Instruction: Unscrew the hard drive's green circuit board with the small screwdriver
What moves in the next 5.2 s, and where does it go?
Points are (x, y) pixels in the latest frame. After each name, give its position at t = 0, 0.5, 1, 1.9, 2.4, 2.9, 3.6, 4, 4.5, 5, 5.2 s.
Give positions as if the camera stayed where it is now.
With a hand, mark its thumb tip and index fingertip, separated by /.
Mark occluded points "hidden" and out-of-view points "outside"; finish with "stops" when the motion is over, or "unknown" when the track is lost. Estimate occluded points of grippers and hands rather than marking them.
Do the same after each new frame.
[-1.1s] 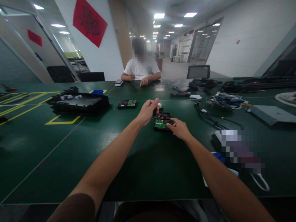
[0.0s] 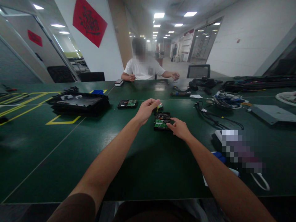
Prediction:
left hand: (160, 100)/(158, 105) (155, 95)/(157, 104) (160, 100)/(158, 104) (158, 98)/(156, 104) (160, 101)/(159, 103) (159, 101)/(160, 103) (159, 102)/(159, 105) (159, 102)/(160, 104) (157, 102)/(157, 104) (160, 103)/(158, 104) (159, 103)/(160, 104)

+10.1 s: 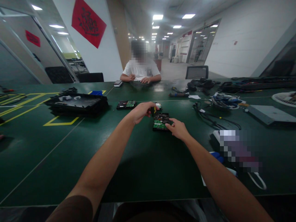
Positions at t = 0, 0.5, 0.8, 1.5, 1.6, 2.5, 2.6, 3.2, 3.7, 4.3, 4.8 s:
left hand: (156, 105)/(158, 109) (155, 103)/(157, 106) (154, 103)/(157, 107) (155, 106)/(157, 107) (157, 105)/(157, 107) (156, 104)/(158, 108) (157, 104)/(160, 107) (154, 103)/(154, 104) (153, 103)/(157, 104) stops

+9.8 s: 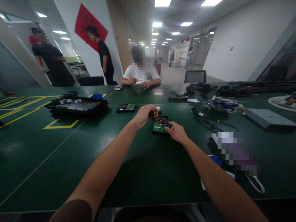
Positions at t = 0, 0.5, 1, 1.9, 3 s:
right hand: (166, 127)/(168, 123) (165, 128)/(167, 123) (166, 127)/(162, 126) (164, 127)/(163, 128) (164, 127)/(166, 123)

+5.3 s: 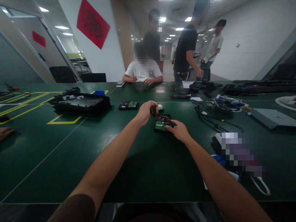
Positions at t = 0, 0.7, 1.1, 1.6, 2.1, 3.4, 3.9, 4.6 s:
left hand: (155, 103)/(157, 106) (155, 103)/(158, 105) (159, 101)/(158, 107) (162, 104)/(157, 109) (161, 103)/(158, 107) (156, 106)/(158, 108) stops

